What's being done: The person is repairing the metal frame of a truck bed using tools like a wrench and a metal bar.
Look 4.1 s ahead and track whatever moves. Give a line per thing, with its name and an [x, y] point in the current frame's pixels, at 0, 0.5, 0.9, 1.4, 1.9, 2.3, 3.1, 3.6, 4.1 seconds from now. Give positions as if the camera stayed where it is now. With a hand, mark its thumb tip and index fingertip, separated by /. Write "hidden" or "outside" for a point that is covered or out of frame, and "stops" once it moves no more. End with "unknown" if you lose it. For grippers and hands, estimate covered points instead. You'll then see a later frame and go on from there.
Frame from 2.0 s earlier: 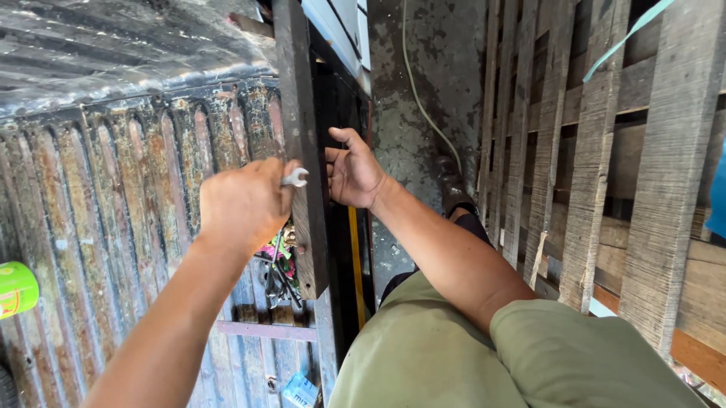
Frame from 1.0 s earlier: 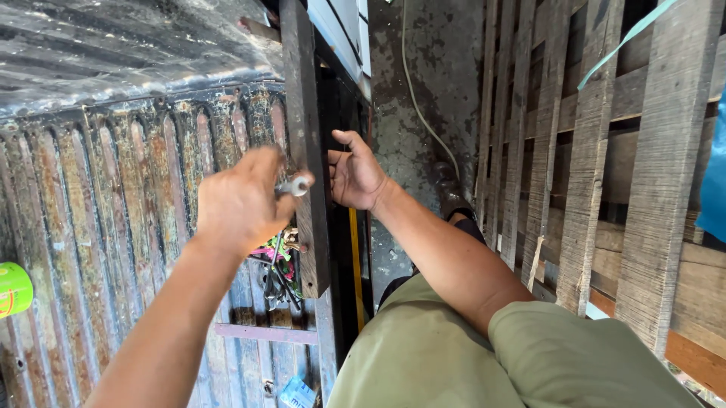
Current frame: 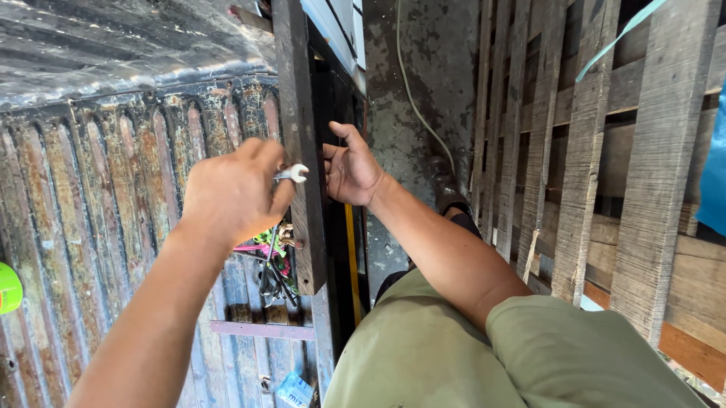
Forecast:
small silver open-end wrench: [289, 173] [293, 174] [289, 168] [289, 182] [294, 173] [292, 165] [287, 191] [286, 183] [288, 173]

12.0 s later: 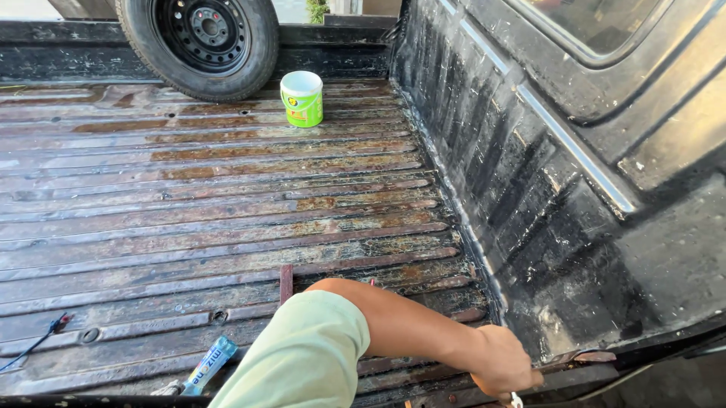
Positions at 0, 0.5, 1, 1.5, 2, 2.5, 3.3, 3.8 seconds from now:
small silver open-end wrench: [515, 399] outside outside [509, 404] [511, 407] outside [512, 406] outside
left hand: [505, 390]/[505, 379] [499, 400]/[502, 392] [509, 399]/[503, 386] [512, 399]/[504, 384] [520, 401]/[506, 383] [517, 401]/[509, 386] [520, 400]/[508, 385] [503, 393]/[512, 389]

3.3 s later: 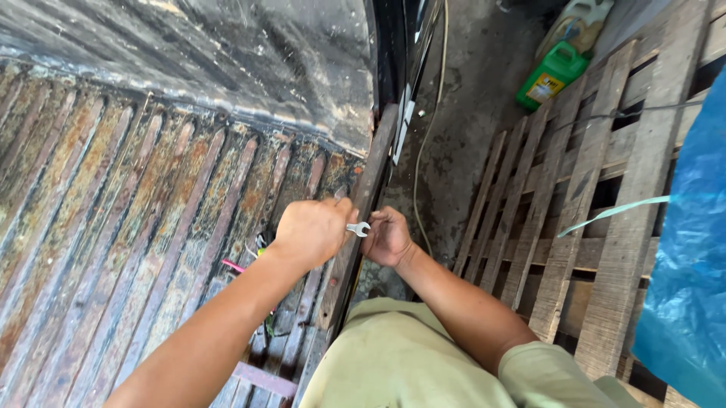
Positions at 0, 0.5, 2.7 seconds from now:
left hand: [355, 219]/[341, 218] [342, 230]/[343, 220] [358, 195]/[356, 183]

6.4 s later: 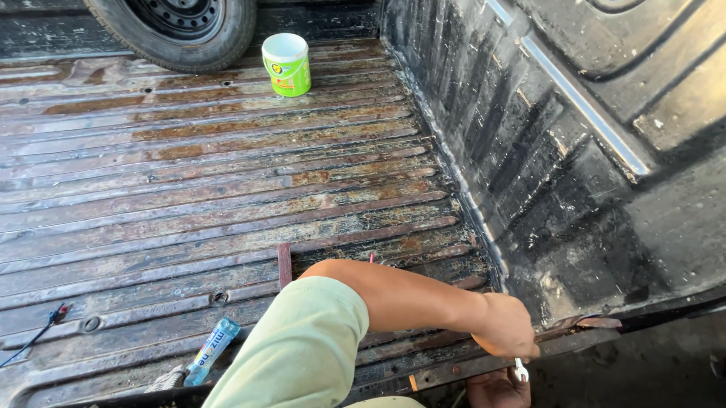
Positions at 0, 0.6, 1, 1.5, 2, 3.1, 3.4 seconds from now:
small silver open-end wrench: [520, 367] [517, 369] [522, 369] [522, 369] [527, 366] [516, 372] [503, 379]
left hand: [515, 357]/[518, 350] [513, 352]/[516, 345] [514, 357]/[524, 347] [509, 352]/[507, 346] [514, 361]/[506, 350] [498, 356]/[508, 352] [494, 360]/[496, 353]
right hand: outside/[513, 384] [521, 372]/[507, 345] [521, 369]/[510, 344] [516, 371]/[508, 347] [517, 372]/[507, 348] [523, 384]/[508, 367] [501, 385]/[487, 367]

